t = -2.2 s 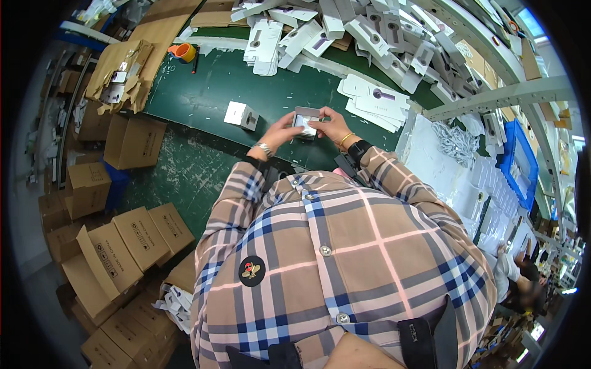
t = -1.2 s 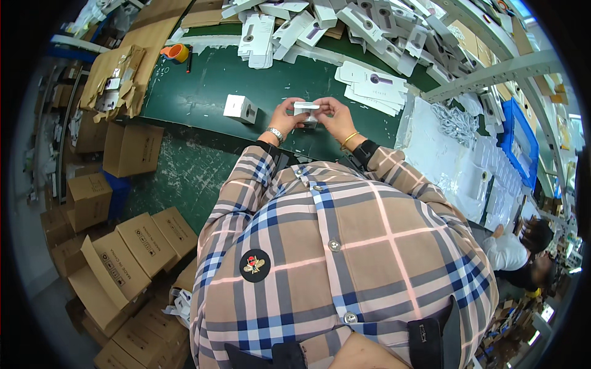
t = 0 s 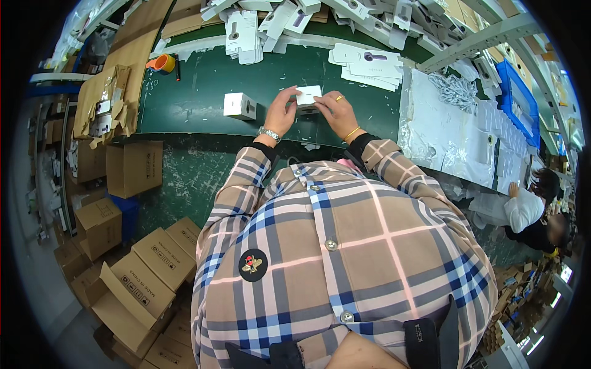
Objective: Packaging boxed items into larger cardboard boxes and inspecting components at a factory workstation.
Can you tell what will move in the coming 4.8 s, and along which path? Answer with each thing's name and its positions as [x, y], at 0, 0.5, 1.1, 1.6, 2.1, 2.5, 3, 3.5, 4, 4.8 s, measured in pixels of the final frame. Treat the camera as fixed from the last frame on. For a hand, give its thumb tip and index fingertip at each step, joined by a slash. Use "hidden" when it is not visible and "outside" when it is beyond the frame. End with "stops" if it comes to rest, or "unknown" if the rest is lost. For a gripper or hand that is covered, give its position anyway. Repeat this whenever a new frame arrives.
white product box: [308, 99] [308, 98] [309, 100] [301, 145] [308, 163] [309, 167] [296, 171] [239, 224] [208, 254] [149, 306]
white product box: [240, 106] [240, 106] [240, 106] [240, 106] [240, 106] [240, 106] [240, 106] [240, 106] [223, 134] [107, 283]
left hand: [298, 105]/[300, 92] [299, 111]/[300, 102] [306, 107]/[293, 87] [303, 141]/[277, 120] [303, 155]/[281, 143] [300, 158]/[279, 148] [288, 162]/[269, 154] [227, 227]/[212, 227] [200, 261]/[189, 260] [152, 308]/[147, 317]
right hand: [318, 105]/[317, 98] [323, 110]/[316, 103] [317, 106]/[314, 99] [306, 128]/[306, 128] [302, 144]/[300, 140] [306, 149]/[301, 147] [285, 150]/[283, 146] [233, 121]/[218, 101] [214, 132]/[195, 122] [102, 271]/[95, 274]

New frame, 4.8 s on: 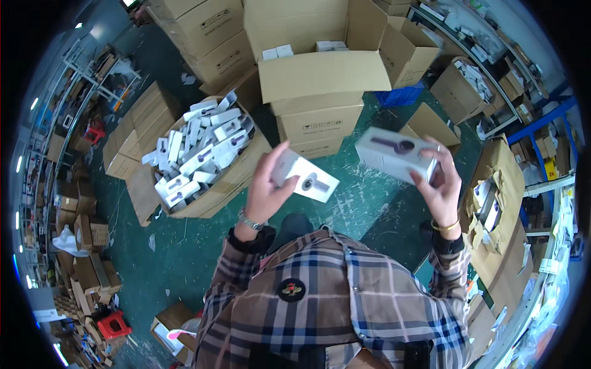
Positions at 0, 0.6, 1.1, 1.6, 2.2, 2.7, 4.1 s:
white product box: [305, 176] [262, 31] [255, 32] [266, 32] [271, 29] outside [335, 56]
white product box: [395, 155] [329, 18] [320, 59] [327, 66] [328, 66] [328, 55] [328, 55]
left hand: [299, 179]/[292, 146] [264, 70]/[250, 42] [262, 71]/[251, 48] [271, 70]/[259, 48] [272, 69]/[259, 48] [278, 32]/[265, 8] [326, 72]/[328, 63]
right hand: [414, 173]/[423, 152] [335, 15]/[339, 7] [322, 55]/[331, 49] [327, 64]/[336, 55] [324, 62]/[334, 52] [328, 31]/[330, 23] [365, 79]/[373, 53]

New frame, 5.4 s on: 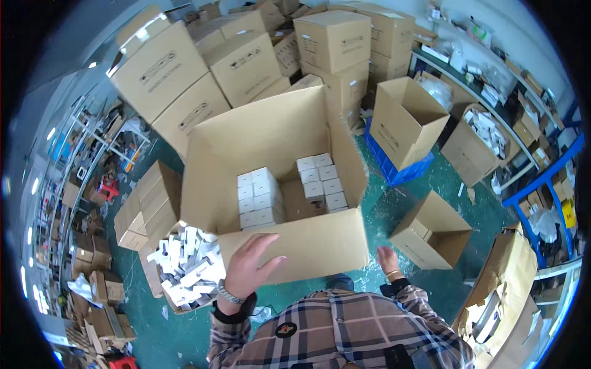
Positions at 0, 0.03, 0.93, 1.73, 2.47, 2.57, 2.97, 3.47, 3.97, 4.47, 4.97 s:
left hand: [280, 259]/[272, 236] [278, 263]/[271, 242] [272, 350]/[273, 338] outside outside outside outside [149, 348]/[145, 343] [138, 334]/[134, 328] [120, 309]/[118, 305] [125, 284]/[124, 281]
right hand: [389, 250]/[384, 247] [385, 261]/[382, 259] [363, 333]/[365, 332] outside [338, 365]/[341, 367] [336, 362]/[338, 365] [302, 351]/[304, 356] [250, 313]/[254, 316] [204, 310]/[210, 312] [199, 304]/[204, 304] [195, 338]/[199, 342]

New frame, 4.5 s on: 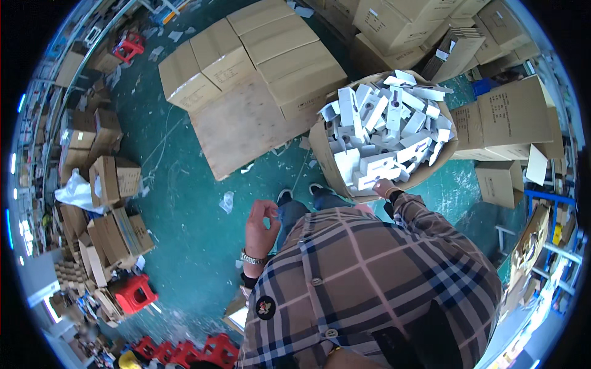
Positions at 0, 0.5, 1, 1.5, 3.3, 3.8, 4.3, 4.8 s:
left hand: [274, 217]/[275, 206] [311, 151]/[318, 146] [364, 208]/[372, 209] [386, 234]/[390, 235] [456, 317]/[457, 317] [470, 307]/[471, 307] [493, 284]/[494, 284] [494, 273]/[494, 271]
right hand: [372, 190]/[377, 190] [366, 240]/[366, 244] [356, 237]/[359, 239] [357, 267]/[357, 270] [373, 294]/[369, 293] [430, 316]/[428, 315] [457, 308]/[454, 307] [466, 313]/[460, 313]

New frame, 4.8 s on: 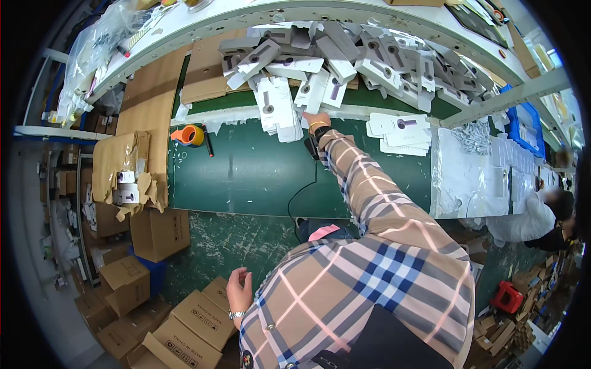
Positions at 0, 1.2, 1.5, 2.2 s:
flattened white product box: [314, 91] [425, 101] [449, 80] [449, 80]
flattened white box with purple print: [334, 90] [334, 90] [334, 90] [356, 115]
left hand: [249, 274]/[245, 270] [275, 221]/[273, 214] unknown
right hand: [305, 113]/[314, 118] [429, 130]/[430, 131] [418, 106]/[419, 106] [363, 137]/[375, 126]

